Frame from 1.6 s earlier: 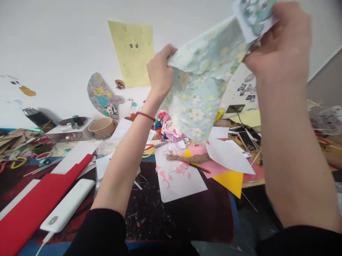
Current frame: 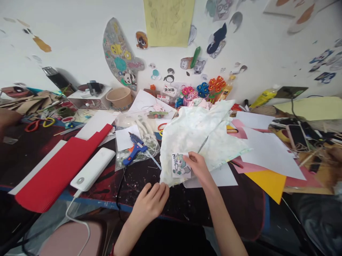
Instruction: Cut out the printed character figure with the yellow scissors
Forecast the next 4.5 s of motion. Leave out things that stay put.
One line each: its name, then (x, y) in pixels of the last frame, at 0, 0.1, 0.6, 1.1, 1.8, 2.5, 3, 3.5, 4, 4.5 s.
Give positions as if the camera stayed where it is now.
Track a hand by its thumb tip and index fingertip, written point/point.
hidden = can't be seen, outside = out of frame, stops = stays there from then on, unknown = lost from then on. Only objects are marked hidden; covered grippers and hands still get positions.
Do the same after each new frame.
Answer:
pale green floral fabric: (199, 141) (197, 141) (195, 144) (195, 146) (200, 142) (219, 143) (219, 145) (218, 144) (214, 141) (205, 162)
printed character picture card: (181, 166) (180, 162) (209, 176) (222, 169) (243, 103) (262, 161) (279, 208) (242, 205) (233, 196) (249, 213)
left hand: (162, 191)/(168, 186) (162, 192)/(168, 187) (169, 196)/(175, 192) (174, 203)/(183, 199) (197, 199)/(201, 199) (224, 180)/(227, 176) (185, 149)/(187, 152) (181, 131)/(179, 125) (176, 117)/(174, 116) (158, 151)/(155, 150)
right hand: (182, 156)/(188, 163) (181, 153)/(184, 158) (210, 167)/(212, 169) (228, 163)/(227, 164) (240, 95)/(242, 101) unknown

